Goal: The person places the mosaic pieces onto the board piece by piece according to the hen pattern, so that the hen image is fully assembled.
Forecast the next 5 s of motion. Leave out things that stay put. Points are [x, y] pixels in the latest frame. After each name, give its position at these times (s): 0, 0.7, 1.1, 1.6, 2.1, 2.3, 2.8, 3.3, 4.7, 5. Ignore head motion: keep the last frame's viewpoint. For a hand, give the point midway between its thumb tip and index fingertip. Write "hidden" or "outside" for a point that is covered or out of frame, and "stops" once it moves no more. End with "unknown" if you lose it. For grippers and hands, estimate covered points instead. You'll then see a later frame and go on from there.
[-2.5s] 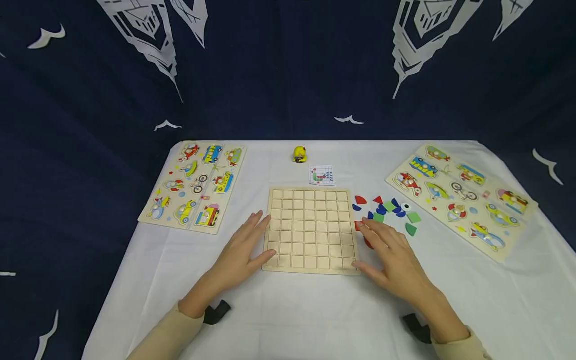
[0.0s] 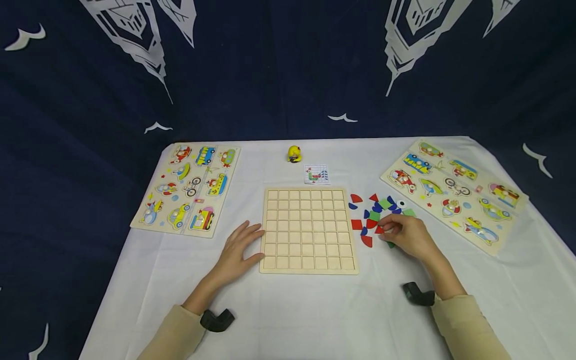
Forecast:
red triangle mosaic piece: [379, 230] [377, 231] [378, 231] [377, 232] [377, 225] [371, 217] [319, 208] [281, 212] [272, 214] [272, 214]
right hand: [386, 231] [386, 231] [385, 232] [386, 233] [386, 227] [381, 220] [330, 210] [292, 214] [281, 216] [280, 216]

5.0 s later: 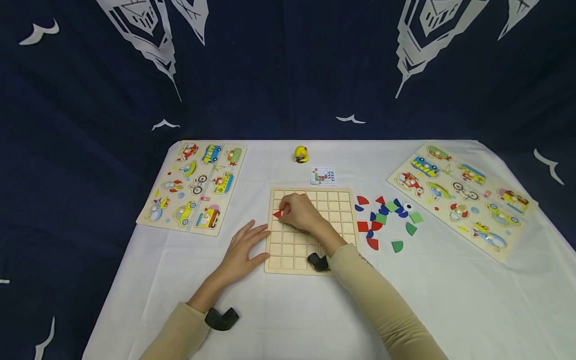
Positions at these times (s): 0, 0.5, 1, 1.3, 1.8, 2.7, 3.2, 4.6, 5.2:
right hand: [286, 216] [291, 217] [346, 220] [389, 216] [429, 203] [417, 207] [414, 206] [414, 207] [410, 201]

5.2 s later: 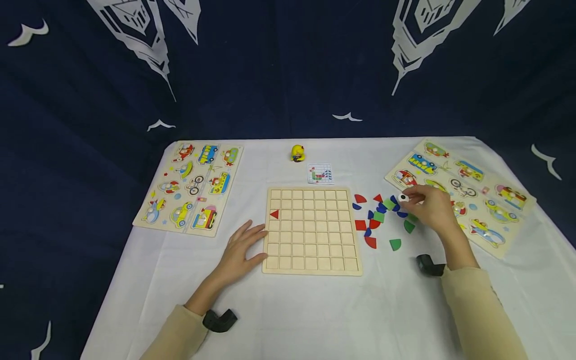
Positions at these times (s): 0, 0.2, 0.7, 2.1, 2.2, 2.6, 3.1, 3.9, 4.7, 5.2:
white eye mosaic piece: [403, 198] [386, 196] [330, 197] [290, 209] [290, 209] [288, 210] stops
right hand: [408, 199] [391, 197] [336, 199] [295, 210] [295, 210] [294, 212] [292, 214] [299, 211] [377, 195] [371, 195]

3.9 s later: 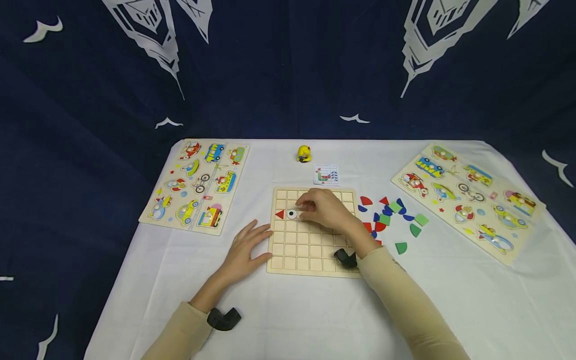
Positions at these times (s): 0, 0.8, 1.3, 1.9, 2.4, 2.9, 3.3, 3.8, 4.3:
red quarter-circle mosaic piece: [365, 201] [365, 201] [365, 201] [365, 200] [366, 200] [366, 199] [367, 198] [367, 193] [342, 190]
right hand: [305, 212] [383, 197] [377, 197] [370, 202] [370, 201] [371, 202] [373, 201] [373, 195] [349, 192]

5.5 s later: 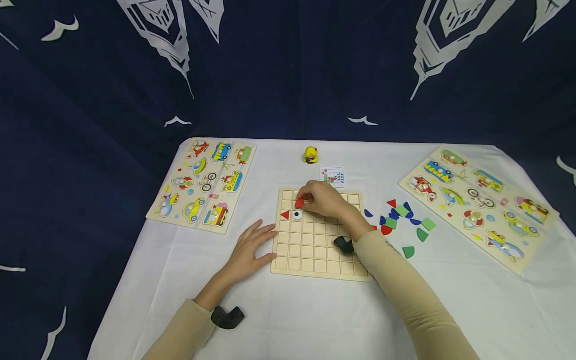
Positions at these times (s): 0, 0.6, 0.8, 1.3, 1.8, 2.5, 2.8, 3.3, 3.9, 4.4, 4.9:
right hand: [305, 204] [303, 205] [303, 205] [303, 205] [305, 205] [306, 206] [306, 206] [309, 201] [357, 209] [403, 225] [412, 222]

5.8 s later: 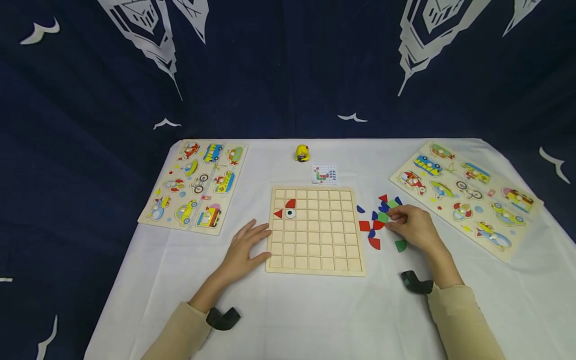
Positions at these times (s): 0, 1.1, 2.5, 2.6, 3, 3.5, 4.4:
light green square mosaic piece: [383, 217] [334, 215] [289, 224] stops
right hand: [394, 220] [346, 217] [299, 226] [299, 227] [298, 226] [306, 226] [406, 211]

